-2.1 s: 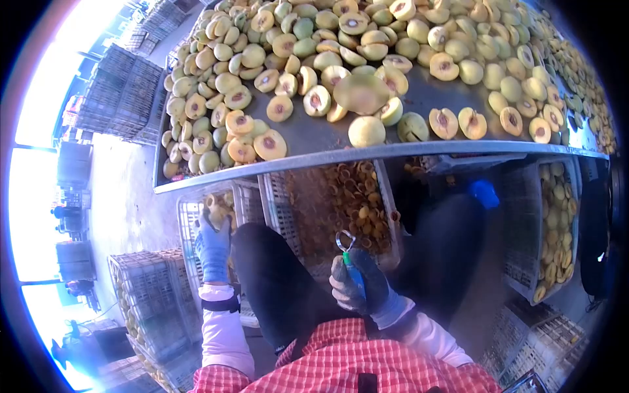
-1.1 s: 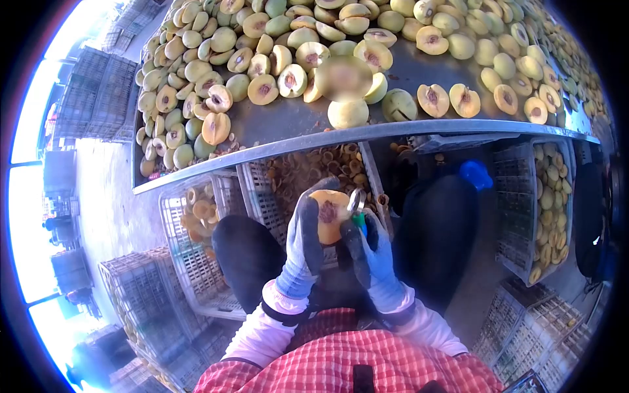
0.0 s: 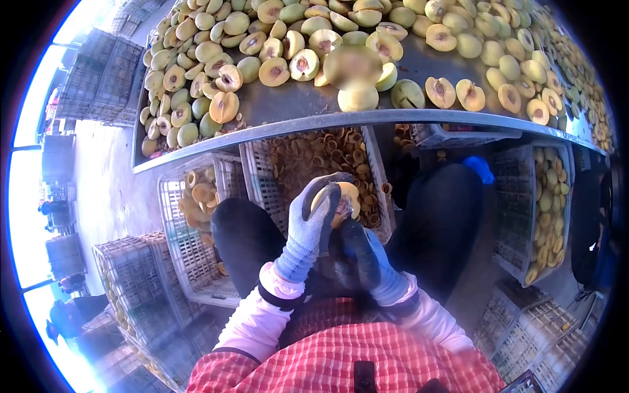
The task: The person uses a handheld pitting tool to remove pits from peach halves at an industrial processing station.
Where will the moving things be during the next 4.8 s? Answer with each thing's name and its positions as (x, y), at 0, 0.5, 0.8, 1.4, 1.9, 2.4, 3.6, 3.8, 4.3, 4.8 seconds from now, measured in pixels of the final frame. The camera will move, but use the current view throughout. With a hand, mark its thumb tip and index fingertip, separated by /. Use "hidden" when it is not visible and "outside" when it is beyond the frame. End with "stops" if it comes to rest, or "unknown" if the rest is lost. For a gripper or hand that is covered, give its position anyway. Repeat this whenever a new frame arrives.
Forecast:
pitting tool with green and blue handle: (351, 228) (353, 233) (324, 234) (362, 180) (346, 217) (350, 226) (354, 249) (344, 247) (323, 234) (333, 216)
yellow peach half: (337, 203) (301, 206) (192, 188) hidden hidden hidden hidden hidden hidden hidden
orange-yellow peach half: (224, 107) (224, 107) (224, 107) (322, 171) (328, 195) (334, 204) (338, 203) (250, 209) hidden hidden
green peach half: (210, 125) (210, 125) (210, 125) (210, 125) (210, 125) (210, 125) (210, 125) (210, 125) (226, 117) (248, 106)
left hand: (335, 189)/(341, 179) (278, 200)/(292, 191) (196, 181)/(183, 173) (323, 200)/(322, 142) (316, 188)/(328, 175) (329, 198)/(330, 188) (320, 192)/(338, 195) (236, 204)/(236, 194) (224, 118)/(203, 117) (261, 114)/(251, 96)
right hand: (351, 222)/(332, 242) (364, 221)/(350, 249) (333, 227)/(313, 248) (348, 193)/(344, 190) (339, 225)/(346, 214) (343, 241)/(345, 223) (366, 229)/(353, 263) (354, 236)/(345, 267) (327, 226)/(318, 252) (338, 221)/(324, 243)

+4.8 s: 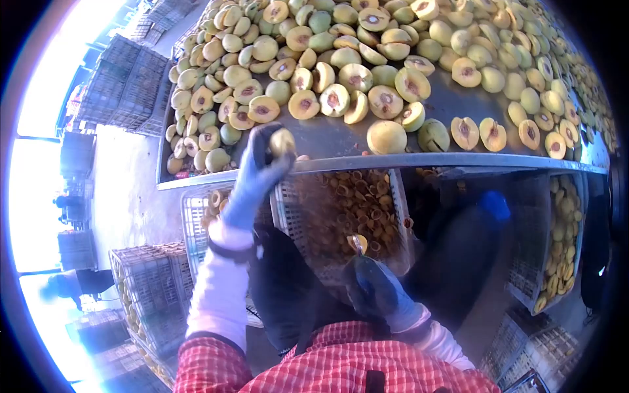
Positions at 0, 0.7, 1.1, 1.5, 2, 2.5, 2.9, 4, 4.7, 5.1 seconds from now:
pitting tool with green and blue handle: (359, 257) (367, 256) (371, 257) (371, 271) (353, 259) (357, 246) (382, 239) (369, 269) (369, 270) (370, 277)
green peach half: (281, 144) (360, 241) (379, 248) (317, 252) hidden hidden hidden hidden hidden hidden
yellow-green peach half: (218, 160) (218, 160) (218, 160) (218, 160) (260, 185) (338, 229) (346, 238) (360, 249) (365, 251) (365, 245)
left hand: (295, 157)/(283, 133) (347, 234)/(350, 216) (373, 239)/(378, 222) (312, 247)/(297, 229) (229, 156)/(207, 151) (326, 242)/(332, 198) (322, 228)/(344, 212) (362, 242)/(362, 226) (369, 246)/(368, 230) (377, 244)/(376, 227)
right hand: (363, 263)/(349, 281) (357, 269)/(361, 252) (373, 269)/(357, 287) (382, 259)/(371, 290) (357, 254)/(343, 275) (351, 252)/(348, 255) (365, 253)/(368, 250) (359, 283)/(363, 262) (360, 289)/(358, 272) (373, 265)/(358, 288)

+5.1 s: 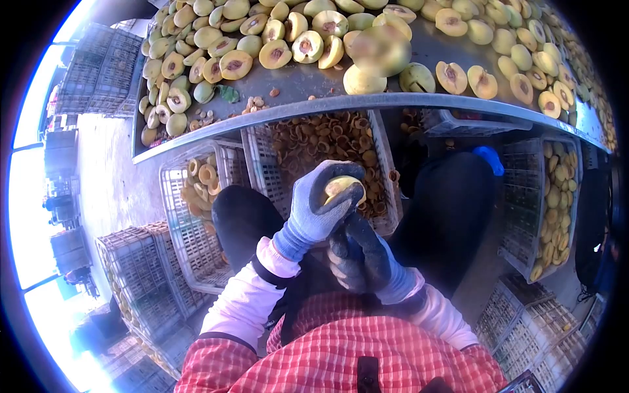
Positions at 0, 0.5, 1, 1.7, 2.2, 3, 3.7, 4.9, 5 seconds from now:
pitting tool with green and blue handle: (354, 231) (356, 243) (344, 239) (331, 226) (337, 210) (387, 180) (348, 215) hidden hidden
yellow-green peach half: (344, 191) (343, 196) (342, 205) hidden hidden hidden hidden hidden hidden
yellow-green peach half: (393, 59) (393, 59) (393, 59) (393, 59) (384, 90) (351, 186) (340, 192) stops
large pale yellow peach half: (365, 81) (365, 81) (365, 81) (365, 81) (301, 81) (242, 101) stops
left hand: (358, 189)/(357, 172) (358, 198)/(359, 175) (324, 187)/(352, 186) (329, 126)/(302, 85) (382, 79)/(374, 51) (350, 209)/(337, 143) (323, 179)/(340, 169) (347, 179)/(349, 166) (348, 184)/(350, 172)
right hand: (356, 217)/(341, 244) (357, 217)/(350, 251) (350, 218)/(345, 256) (336, 217)/(324, 242) (339, 203)/(330, 227) (377, 191)/(363, 170) (346, 226)/(351, 215) (356, 224)/(344, 216) (353, 227)/(336, 235)

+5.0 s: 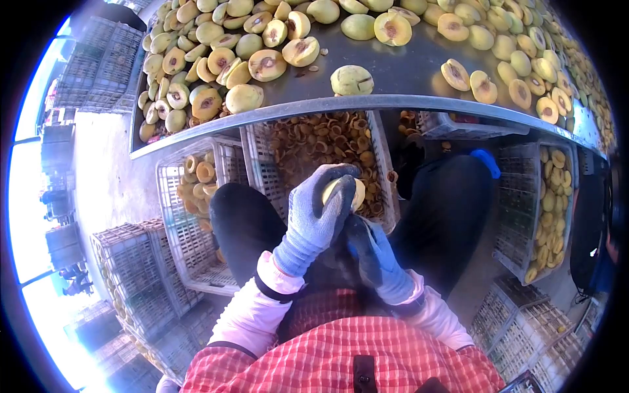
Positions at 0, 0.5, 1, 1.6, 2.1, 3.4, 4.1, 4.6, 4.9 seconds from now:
pitting tool with green and blue handle: hidden (355, 238) (354, 239) (354, 221) (350, 199) (363, 212) (369, 239) (343, 238) (312, 234)
yellow-green peach half: (344, 193) (357, 209) (351, 206) (260, 204) hidden hidden hidden hidden hidden
green peach half with cracked skin: (352, 81) (352, 81) (352, 81) (352, 81) (359, 75) (350, 188) (363, 200) (268, 194) hidden
left hand: (350, 183)/(352, 171) (358, 192)/(375, 195) (357, 195)/(365, 194) (247, 196)/(245, 182) (373, 85)/(340, 62) (336, 189)/(346, 169) (365, 194)/(370, 180) (237, 188)/(250, 181) (217, 141)/(198, 132)
right hand: (354, 225)/(336, 233) (365, 222)/(352, 255) (362, 223)/(354, 256) (363, 210)/(346, 234) (353, 205)/(336, 226) (353, 223)/(354, 214) (374, 220)/(368, 258) (352, 227)/(339, 259) (324, 233)/(308, 249)

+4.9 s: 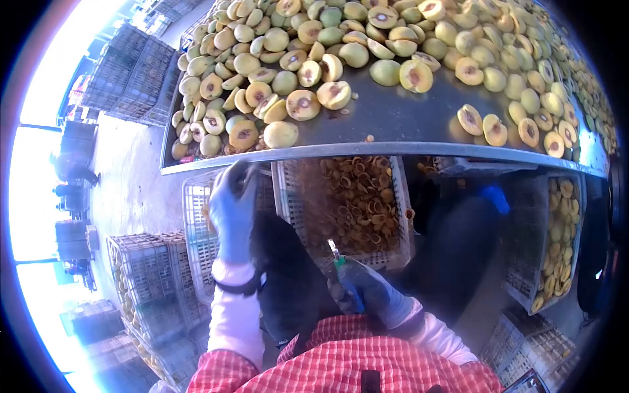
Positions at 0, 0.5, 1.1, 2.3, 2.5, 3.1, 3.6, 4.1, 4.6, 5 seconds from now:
pitting tool with green and blue handle: (339, 263) (376, 215) (366, 233) (373, 261) (376, 254) (369, 231) (376, 235) (399, 226) (382, 272) (378, 246)
yellow peach half: (276, 111) (330, 180) (361, 216) (380, 233) (327, 227) hidden hidden hidden hidden hidden
large pale yellow peach half: (281, 135) (281, 135) (281, 135) (281, 135) (281, 135) (352, 119) (360, 215) (356, 225) stops
left hand: (257, 173)/(239, 162) (336, 190)/(337, 151) (342, 203)/(359, 193) (376, 237)/(377, 216) (318, 220)/(312, 205) (368, 129)/(339, 108) (352, 215)/(363, 185) (362, 220)/(365, 203) (363, 224)/(361, 212) (359, 221)/(366, 208)
right hand: (350, 263)/(334, 275) (375, 226)/(362, 230) (364, 247)/(365, 236) (381, 248)/(371, 275) (385, 244)/(371, 271) (371, 232)/(356, 239) (370, 240)/(374, 237) (383, 237)/(389, 224) (371, 261)/(382, 247) (371, 253)/(375, 246)

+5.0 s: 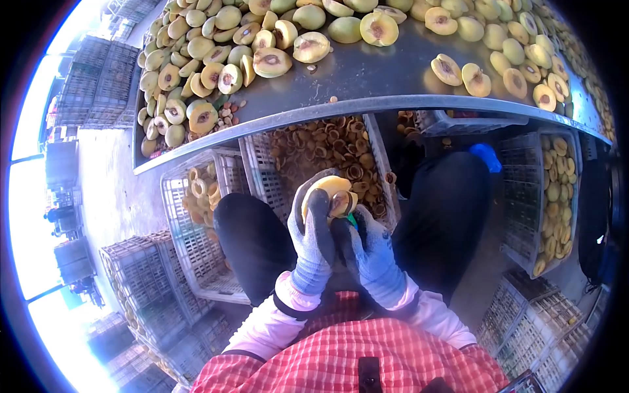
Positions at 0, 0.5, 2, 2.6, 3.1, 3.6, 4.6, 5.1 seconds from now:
pitting tool with green and blue handle: (349, 218) (350, 235) (326, 201) (342, 207) (342, 214) (335, 235) (327, 208) (325, 207)
yellow peach half with dark pit: (202, 118) (202, 118) (314, 179) (330, 189) (336, 192) (338, 201) hidden hidden
left hand: (320, 191)/(329, 175) (342, 192)/(349, 183) (295, 172)/(295, 150) (313, 187)/(312, 161) (321, 191)/(324, 168) (320, 192)/(335, 184) outside (285, 47)/(282, 38)
right hand: (341, 227)/(346, 218) (348, 230)/(345, 242) (316, 208)/(319, 199) (335, 223)/(330, 212) (325, 244)/(330, 232) (344, 218)/(335, 252) (333, 197)/(317, 219) (325, 198)/(315, 218)

